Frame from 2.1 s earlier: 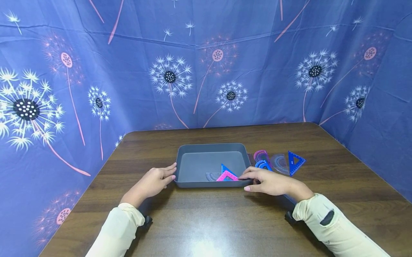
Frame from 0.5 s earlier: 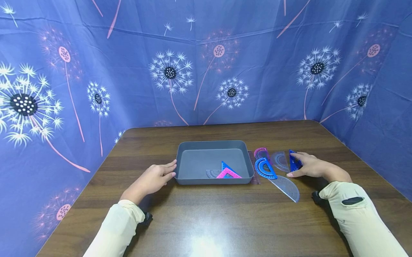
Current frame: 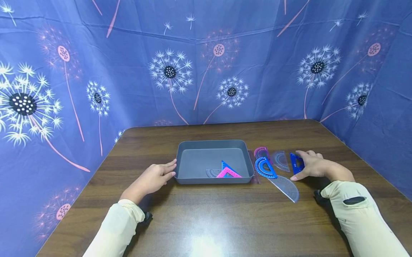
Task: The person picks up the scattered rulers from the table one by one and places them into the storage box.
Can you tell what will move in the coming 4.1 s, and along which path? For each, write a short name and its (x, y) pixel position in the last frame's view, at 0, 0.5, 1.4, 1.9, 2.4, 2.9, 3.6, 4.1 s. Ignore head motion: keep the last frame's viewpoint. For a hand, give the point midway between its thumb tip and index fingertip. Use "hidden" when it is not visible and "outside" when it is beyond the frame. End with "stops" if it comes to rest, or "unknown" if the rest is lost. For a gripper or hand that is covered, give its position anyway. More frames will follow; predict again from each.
blue triangular set square: (296, 163) (298, 165) (299, 168) (300, 170) (305, 172) (295, 151) (280, 142) (255, 156)
right hand: (300, 166) (302, 168) (304, 166) (305, 167) (311, 164) (309, 142) (294, 136) (268, 147)

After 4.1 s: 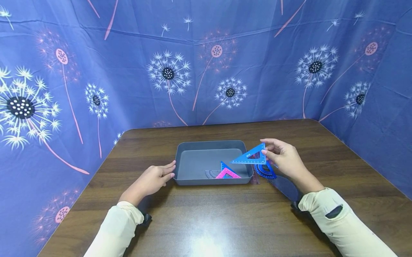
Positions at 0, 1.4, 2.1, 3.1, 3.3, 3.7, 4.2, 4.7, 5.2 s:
blue triangular set square: (254, 156) (233, 172) stops
right hand: (266, 147) (244, 172) (244, 184) (246, 179) (250, 173) (264, 164) (266, 169) stops

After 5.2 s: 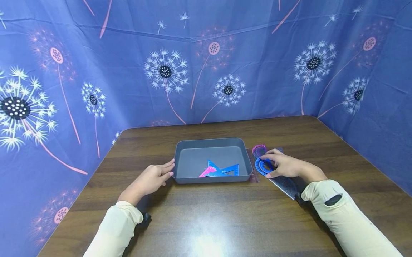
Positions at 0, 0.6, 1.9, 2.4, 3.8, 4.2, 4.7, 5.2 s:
blue protractor: (264, 166) (267, 166) (275, 157) (267, 145) (243, 164) (234, 169) (228, 172) (228, 172)
right hand: (267, 168) (269, 168) (283, 147) (282, 137) (258, 159) (249, 168) (246, 176) (247, 177)

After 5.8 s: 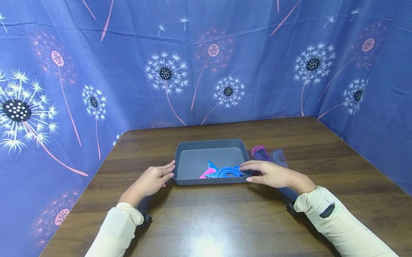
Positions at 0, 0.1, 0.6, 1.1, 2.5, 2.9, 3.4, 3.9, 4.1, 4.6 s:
small clear protractor: (278, 158) (278, 158) (278, 158) (277, 158) (287, 164) stops
right hand: (248, 175) (249, 172) (265, 160) (275, 160) (293, 164) (293, 165) (294, 165) (293, 163) (295, 162) (297, 153)

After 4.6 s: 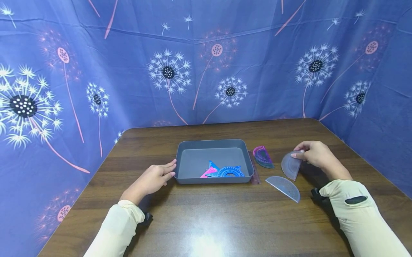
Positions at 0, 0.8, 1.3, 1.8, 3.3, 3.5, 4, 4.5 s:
small clear protractor: (291, 166) (267, 142) (251, 151) (241, 165) (228, 172) stops
right hand: (299, 155) (285, 138) (269, 147) (255, 163) (247, 178) (253, 171) (273, 175) (279, 183)

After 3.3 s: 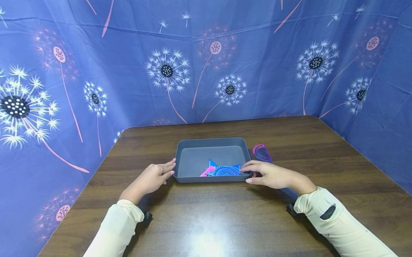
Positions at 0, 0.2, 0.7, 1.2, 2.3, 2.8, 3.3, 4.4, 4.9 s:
large clear protractor: (289, 192) (289, 192) (285, 186) (283, 184) (271, 178) (270, 178) (272, 178) (274, 181) (274, 180)
right hand: (247, 177) (253, 169) (274, 173) (280, 181) (271, 180) (268, 182) (270, 178) stops

